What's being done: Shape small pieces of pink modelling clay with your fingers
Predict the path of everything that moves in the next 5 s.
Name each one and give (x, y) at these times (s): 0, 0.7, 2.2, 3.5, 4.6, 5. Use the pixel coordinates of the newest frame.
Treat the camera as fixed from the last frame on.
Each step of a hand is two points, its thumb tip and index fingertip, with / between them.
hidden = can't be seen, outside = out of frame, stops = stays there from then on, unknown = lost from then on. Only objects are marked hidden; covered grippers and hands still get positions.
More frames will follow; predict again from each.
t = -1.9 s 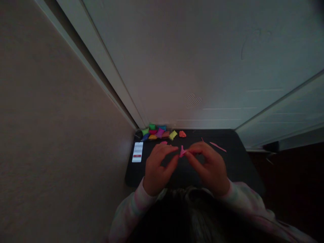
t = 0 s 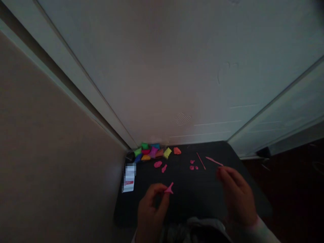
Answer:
pink clay funnel shape with stem: (169, 190) (170, 186) (175, 190) (180, 187) (204, 231) (205, 240)
small pink clay cup shape: (192, 167) (192, 167) (202, 158) (192, 171) stops
left hand: (168, 191)/(168, 190) (170, 186)/(169, 186) (175, 191)/(171, 188) (176, 188)/(175, 186) unknown
right hand: (218, 172)/(216, 171) (193, 167)/(194, 165) (207, 158)/(203, 161) (200, 178)/(195, 172) (210, 233)/(204, 233) (210, 239)/(205, 241)

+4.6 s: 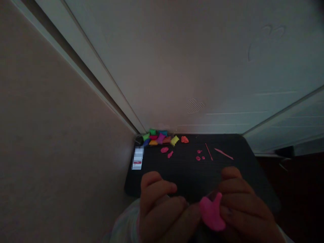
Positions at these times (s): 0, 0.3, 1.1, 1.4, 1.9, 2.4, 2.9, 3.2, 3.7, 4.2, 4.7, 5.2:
pink clay funnel shape with stem: (212, 213) (214, 221) (209, 215) (202, 203) (188, 167) (188, 169) (186, 165) (191, 168) (194, 177) (195, 181) stops
right hand: (219, 217)/(212, 215) (219, 221)/(212, 223) (215, 219)/(211, 219) (211, 209)/(207, 210) (193, 175)/(190, 173) (193, 175)/(190, 175) (190, 170)/(188, 172) (194, 169)/(192, 175) (193, 178)/(193, 181) (192, 183)/(195, 187) (191, 181)/(190, 180) (194, 181)/(191, 179)

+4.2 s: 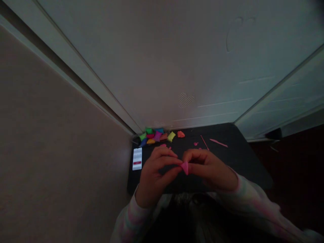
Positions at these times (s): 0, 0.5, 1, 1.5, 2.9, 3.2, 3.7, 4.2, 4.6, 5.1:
left hand: (180, 167)/(184, 165) (180, 167)/(181, 164) (180, 167)/(177, 159) (183, 167)/(182, 165) (183, 166)/(183, 166) (182, 165)/(182, 164) stops
right hand: (182, 169)/(186, 172) (183, 169)/(182, 168) (186, 168)/(182, 167) (186, 165)/(181, 165) (186, 167)/(184, 166) (185, 166)/(183, 164) (186, 163)/(183, 164) (185, 164)/(184, 164) (187, 164)/(184, 164) (187, 165)/(184, 159)

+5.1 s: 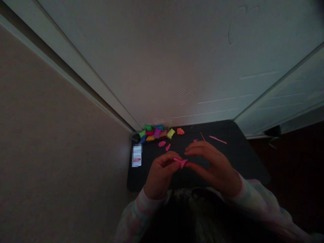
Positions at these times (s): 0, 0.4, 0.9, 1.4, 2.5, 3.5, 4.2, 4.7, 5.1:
pink clay funnel shape with stem: (182, 163) (184, 165) (184, 165) (185, 165) (189, 170) (189, 171) (190, 171) (184, 164) (185, 165)
left hand: (182, 163)/(181, 160) (182, 166)/(181, 162) (179, 165)/(179, 163) (178, 164)/(176, 162) (187, 173)/(187, 171) (184, 173)/(184, 170) (182, 173)/(181, 171) (180, 167)/(179, 159) (179, 166)/(181, 160)
right hand: (186, 163)/(184, 157) (186, 165)/(184, 165) (186, 165)/(185, 165) (186, 166)/(186, 167) (187, 171)/(186, 168) (187, 172)/(187, 169) (188, 171)/(188, 170) (186, 164)/(184, 164) (188, 164)/(185, 162)

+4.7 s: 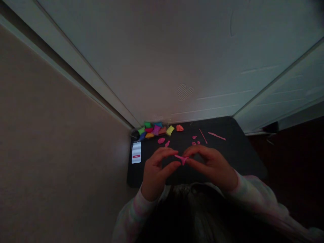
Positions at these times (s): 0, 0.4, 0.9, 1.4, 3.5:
pink clay funnel shape with stem: (183, 160) (184, 160) (184, 159) (184, 158) (199, 148)
left hand: (179, 162)/(179, 155) (179, 161)/(180, 156) (178, 160)/(179, 156) (179, 160)/(181, 158) (161, 156)/(156, 151)
right hand: (185, 160)/(183, 160) (187, 160)/(184, 158) (188, 159)/(184, 155) (185, 158)/(182, 149) (199, 146)/(199, 146)

